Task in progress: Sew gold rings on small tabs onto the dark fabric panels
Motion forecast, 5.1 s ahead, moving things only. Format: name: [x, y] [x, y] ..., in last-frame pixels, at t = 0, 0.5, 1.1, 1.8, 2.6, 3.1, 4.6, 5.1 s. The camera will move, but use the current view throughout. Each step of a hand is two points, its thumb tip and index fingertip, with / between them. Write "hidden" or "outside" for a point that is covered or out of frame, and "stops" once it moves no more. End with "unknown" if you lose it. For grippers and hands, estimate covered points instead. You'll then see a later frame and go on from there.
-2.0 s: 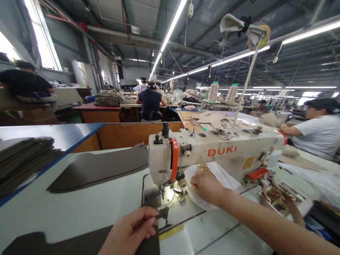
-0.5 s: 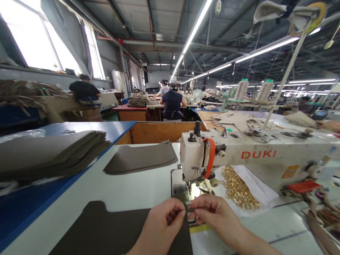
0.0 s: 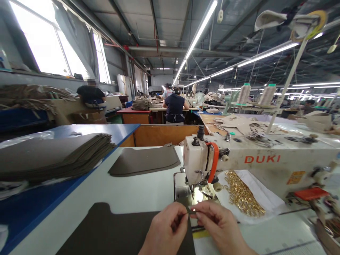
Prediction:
dark fabric panel: [126, 234] [126, 234] [126, 234] [126, 234] [126, 234] [126, 234] [126, 234] [131, 252]
small gold ring: [193, 211] [191, 213] [189, 214] [187, 217] [185, 213] [184, 220] [185, 219] hidden
small dark fabric tab: [190, 212] [190, 213] [184, 215] [189, 219] [188, 215] [188, 219] [190, 219] [191, 218]
left hand: [184, 217]/[186, 225] [189, 217]/[189, 221] [192, 216]/[186, 215] [185, 225]/[181, 221] [186, 220]/[183, 218] [181, 223]/[183, 216] [178, 213]/[183, 208] [181, 221]/[189, 215]
right hand: [196, 214]/[192, 213] [195, 217]/[188, 214] [190, 215]/[189, 215] [192, 219]/[193, 227] [191, 221]/[190, 219] [194, 223]/[194, 228] [194, 223]/[194, 225] [189, 216]/[192, 219]

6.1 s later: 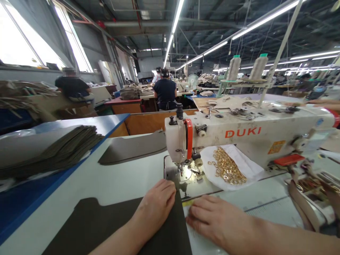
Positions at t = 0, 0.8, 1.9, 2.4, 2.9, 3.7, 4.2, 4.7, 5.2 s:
dark fabric panel: [118, 227] [123, 216] [125, 216] [121, 221] [120, 225] [138, 192] [139, 188] [135, 197] [135, 198]
left hand: [174, 191]/[177, 199] [176, 189]/[179, 196] [176, 188]/[179, 194] [175, 188]/[179, 194] [174, 190]/[180, 194] [181, 171]/[184, 176] [181, 170]/[182, 173] [178, 173]/[183, 174] [174, 183]/[182, 177]
right hand: [200, 234]/[188, 224] [181, 220]/[180, 220] [182, 219]/[181, 219] [182, 209]/[177, 202] [183, 210]/[177, 201] [186, 189]/[183, 186] [187, 185]/[183, 183] [186, 188]/[184, 184] [185, 194]/[182, 191]

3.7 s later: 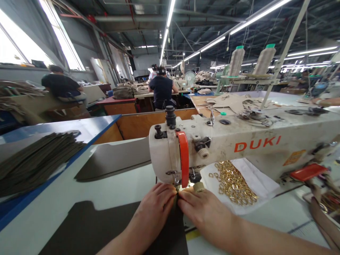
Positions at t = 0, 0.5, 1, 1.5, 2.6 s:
dark fabric panel: [118, 228] [120, 222] [113, 236] [115, 235] [119, 225]
left hand: [177, 193]/[181, 197] [176, 191]/[179, 193] [174, 195]/[180, 193] [168, 207]/[178, 196] [167, 201]/[179, 193]
right hand: [184, 214]/[180, 210] [186, 209]/[181, 205] [184, 213]/[181, 207] [183, 222]/[179, 218] [182, 216]/[178, 210]

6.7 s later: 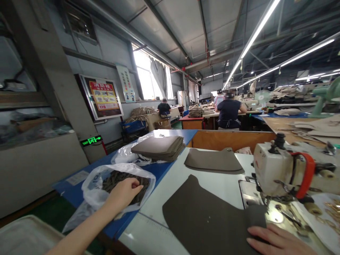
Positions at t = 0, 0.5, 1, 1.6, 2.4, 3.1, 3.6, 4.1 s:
dark fabric panel: hidden [211, 223] [215, 211] [217, 199] stops
small gold ring: hidden hidden hidden hidden [313, 226] [269, 213] [265, 214] [265, 217]
small dark fabric tab: hidden [138, 178] [228, 210] [245, 195] [252, 199] [263, 213] stops
left hand: [139, 184]/[138, 189] [138, 180]/[138, 184] [223, 208]/[228, 213] [244, 195]/[243, 197] [250, 202]/[251, 204] [258, 214]/[261, 223] [256, 215]/[259, 225] [262, 219]/[259, 216]

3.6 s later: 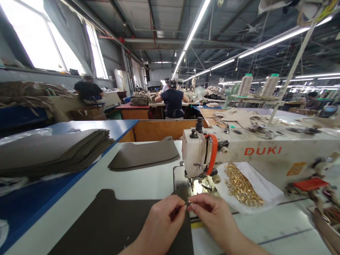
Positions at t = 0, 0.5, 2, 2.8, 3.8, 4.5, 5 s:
dark fabric panel: [124, 224] [124, 224] [124, 224] [124, 224] [138, 246] [141, 238] [145, 236]
small gold ring: [189, 203] [188, 207] [186, 211] [185, 209] hidden hidden hidden
small dark fabric tab: [186, 205] [185, 204] [188, 211] [188, 208] [192, 204] stops
left hand: [182, 208]/[184, 216] [185, 210]/[184, 208] [184, 217]/[180, 213] [184, 212]/[182, 209] [190, 205]/[193, 213] [189, 205]/[193, 212] [189, 204]/[194, 210]
right hand: [191, 207]/[187, 205] [192, 208]/[184, 207] [192, 213]/[194, 217] [193, 212]/[191, 217] unknown

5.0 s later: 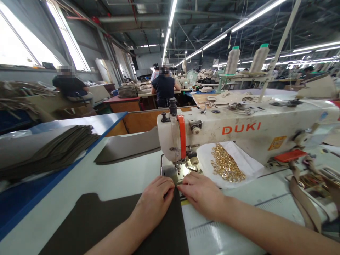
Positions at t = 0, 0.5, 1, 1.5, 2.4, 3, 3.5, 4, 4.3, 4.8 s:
dark fabric panel: [118, 223] [117, 222] [119, 216] [120, 216] [119, 219] [118, 219] [128, 201] [131, 195] [131, 196] [130, 199]
left hand: [172, 187]/[176, 192] [172, 187]/[177, 192] [174, 186]/[177, 191] [175, 185]/[177, 191] [175, 185]/[178, 191] [173, 186]/[177, 190] [175, 175]/[180, 178] [175, 170]/[180, 174] stops
right hand: [182, 191]/[182, 194] [186, 215]/[184, 212] [180, 211]/[180, 211] [180, 211]/[180, 211] [180, 206]/[179, 207] [180, 203]/[177, 200] [183, 190]/[181, 189] [184, 185]/[181, 185] stops

